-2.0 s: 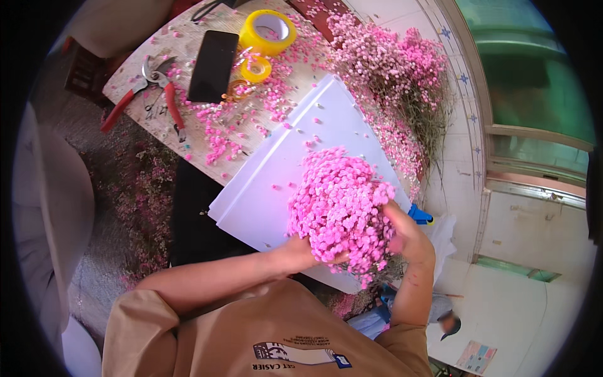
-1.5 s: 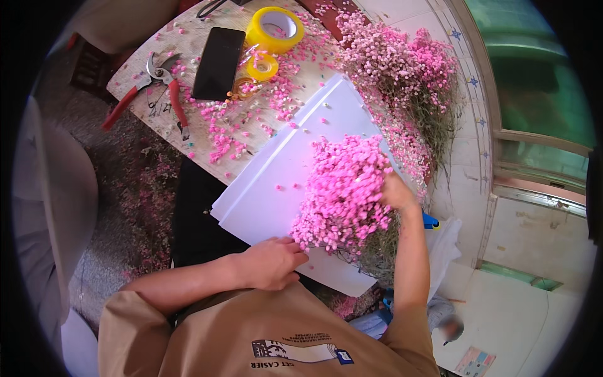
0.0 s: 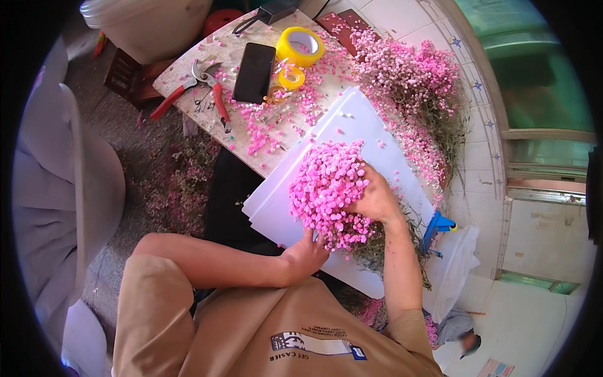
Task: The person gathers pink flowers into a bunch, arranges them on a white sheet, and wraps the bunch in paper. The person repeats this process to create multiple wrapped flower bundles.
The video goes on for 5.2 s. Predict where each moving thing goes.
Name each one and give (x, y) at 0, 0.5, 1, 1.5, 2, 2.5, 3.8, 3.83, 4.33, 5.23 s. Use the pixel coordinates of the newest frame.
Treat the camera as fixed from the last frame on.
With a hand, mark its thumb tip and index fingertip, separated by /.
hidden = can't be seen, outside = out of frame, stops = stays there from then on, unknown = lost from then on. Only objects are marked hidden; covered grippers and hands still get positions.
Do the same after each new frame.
bunch of pink flowers: (334, 196) (330, 200) (342, 234) (391, 236) (449, 277) (449, 273) (441, 285) (440, 286) (433, 285) (447, 288)
white wrapping paper sheet: (363, 156) (374, 171) (389, 205) (377, 226) (381, 208) (373, 198) (377, 214) (376, 216) (376, 204) (374, 210)
left hand: (312, 259)/(316, 248) (301, 268)/(302, 255) (311, 227)/(312, 222) (320, 191)/(317, 176) (309, 213)/(364, 182) (316, 187)/(351, 159) (313, 196)/(348, 174) (312, 198)/(346, 175) (325, 175)/(339, 155) (333, 225)/(368, 195)
right hand: (336, 204)/(342, 164) (331, 203)/(341, 156) (303, 215)/(303, 196) (343, 237)/(380, 194) (345, 220)/(353, 168) (360, 229)/(366, 180) (350, 238)/(362, 197) (349, 241)/(359, 199) (357, 220)/(362, 180) (353, 247)/(365, 226)

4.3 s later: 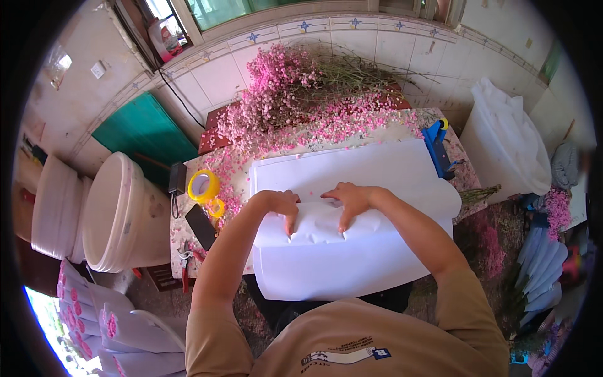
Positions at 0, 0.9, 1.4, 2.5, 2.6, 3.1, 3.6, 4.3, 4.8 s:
bunch of pink flowers: (479, 195) (470, 200) (462, 215) (471, 205) (472, 205) (470, 218) hidden hidden hidden
white wrapping paper sheet: (356, 200) (337, 218) (331, 230) (346, 221) (347, 222) (346, 224) (346, 227) (381, 216) (377, 218)
left hand: (287, 234)/(296, 205) (325, 256)/(317, 217) (338, 266)/(323, 233) (334, 252)/(318, 220) (334, 255)/(318, 222) (334, 257)/(319, 223) (336, 260)/(319, 225) (313, 273)/(321, 228) (312, 272)/(318, 229)
right hand: (342, 232)/(326, 199) (361, 253)/(340, 237) (364, 257)/(333, 215) (410, 229)/(407, 206) (409, 229)/(405, 211) (418, 229)/(416, 211) (425, 244)/(424, 222) (458, 142)/(458, 148) (456, 173)/(454, 179)

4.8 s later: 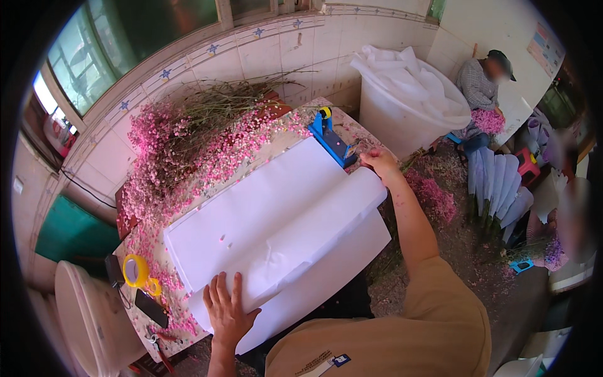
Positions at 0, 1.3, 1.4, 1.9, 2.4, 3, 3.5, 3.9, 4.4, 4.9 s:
bunch of pink flowers: hidden hidden hidden (410, 159) (391, 190) (389, 195) (406, 171) (397, 168) (367, 180) (373, 191)
white wrapping paper sheet: (290, 238) (290, 237) (289, 238) (286, 237) (266, 260) (263, 261) (286, 242) (290, 234) (259, 234) (265, 258)
left hand: (257, 312)/(237, 274) (240, 287)/(227, 268) (237, 292)/(225, 273) (205, 311)/(185, 308) (205, 314)/(211, 313) (205, 311)/(210, 310) (230, 304)/(206, 284) (258, 273)/(247, 238) (245, 257)/(236, 229) (314, 267)/(305, 232)
right hand: (359, 154)/(360, 160) (353, 126)/(357, 131) (350, 126)/(354, 131) (355, 153)/(357, 158) (278, 224)/(284, 233) (230, 315)/(230, 293) (301, 261)/(263, 231) (293, 246)/(267, 231) (302, 216)/(293, 207) (325, 234)/(321, 215)

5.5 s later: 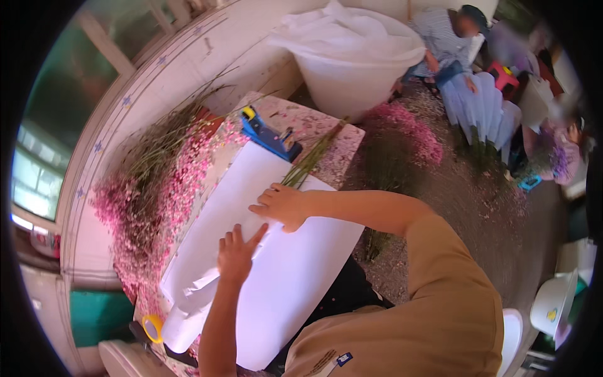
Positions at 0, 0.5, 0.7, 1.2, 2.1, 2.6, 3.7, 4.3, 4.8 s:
bunch of pink flowers: (311, 158) (338, 160) (352, 138) (351, 107) (359, 112) hidden (271, 275) (300, 296) (245, 369)
white wrapping paper sheet: (226, 273) (225, 280) (227, 267) (240, 224) (242, 231) (243, 269) (307, 296) (330, 313) (142, 343)
left hand: (242, 245)/(261, 224) (282, 244)/(267, 218) (289, 223)/(279, 201) (291, 195)/(293, 178) (306, 185)/(305, 165) (334, 203)/(319, 162) (319, 323)/(290, 283) (283, 335)/(262, 304) (188, 364)/(145, 329)
right hand: (269, 221)/(251, 210) (295, 227)/(279, 218) (298, 205)/(283, 188) (305, 159)/(303, 155) (287, 148)/(292, 149) (344, 199)/(325, 181) (335, 315)/(304, 257) (341, 307)/(325, 267) (156, 372)/(109, 289)

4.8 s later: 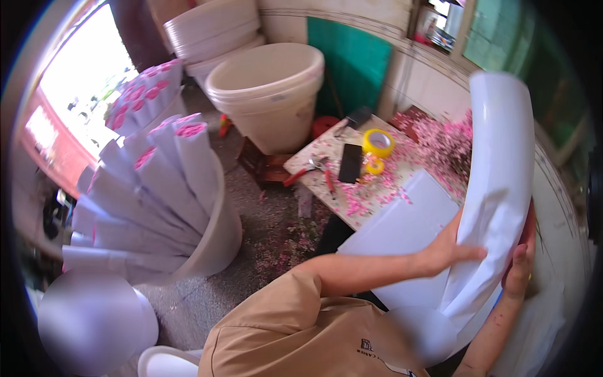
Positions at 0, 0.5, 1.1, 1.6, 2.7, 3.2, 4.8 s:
bunch of pink flowers: (390, 265) (317, 190) (178, 246) hidden hidden hidden hidden
white wrapping paper sheet: (490, 203) (214, 75) (97, 192) hidden hidden hidden hidden
bunch of pink flowers: outside outside outside outside (434, 375) (454, 375) (439, 258)
left hand: (485, 253)/(482, 200) (148, 15)/(145, 5) (89, 174)/(56, 178) (183, 168)/(172, 151) (456, 275)/(458, 276) (458, 279)/(460, 282) (401, 317)/(408, 301)
right hand: (522, 247)/(525, 197) (455, 240)/(463, 218) (431, 255)/(435, 234) (427, 277)/(434, 260) (401, 351)/(393, 356) (455, 369)/(452, 365) (501, 338)/(510, 325)

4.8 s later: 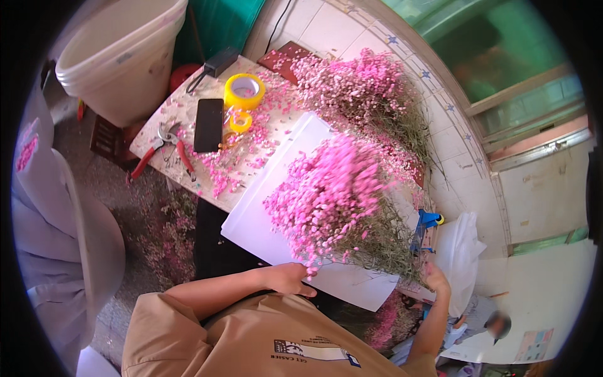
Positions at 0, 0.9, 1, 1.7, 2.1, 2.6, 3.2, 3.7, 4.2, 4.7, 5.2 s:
bunch of pink flowers: (337, 203) (337, 213) (336, 203) (345, 215) (335, 213) (332, 211) (348, 211) (343, 224) stops
sprig of pale pink flowers: hidden hidden hidden hidden (333, 218) (365, 224) (436, 225) (460, 237) (422, 181) (402, 201) (397, 227)
left hand: (318, 296)/(318, 272) (322, 249)/(329, 234) (314, 243)/(321, 228) (299, 275)/(319, 267) (302, 282)/(318, 273) (325, 275)/(335, 263) (338, 262)/(350, 238) (385, 262)/(394, 221) (436, 218)/(433, 205) (404, 215)/(417, 193) (401, 196)/(413, 194)
right hand: (427, 282)/(432, 268) (346, 243)/(354, 205) (345, 239)/(364, 200) (346, 241)/(352, 225) (359, 220)/(356, 209) (385, 224)/(381, 215) (462, 220)/(459, 214) (483, 238)/(478, 229) (411, 280)/(415, 273) (420, 294)/(420, 292) (375, 297)/(391, 277)

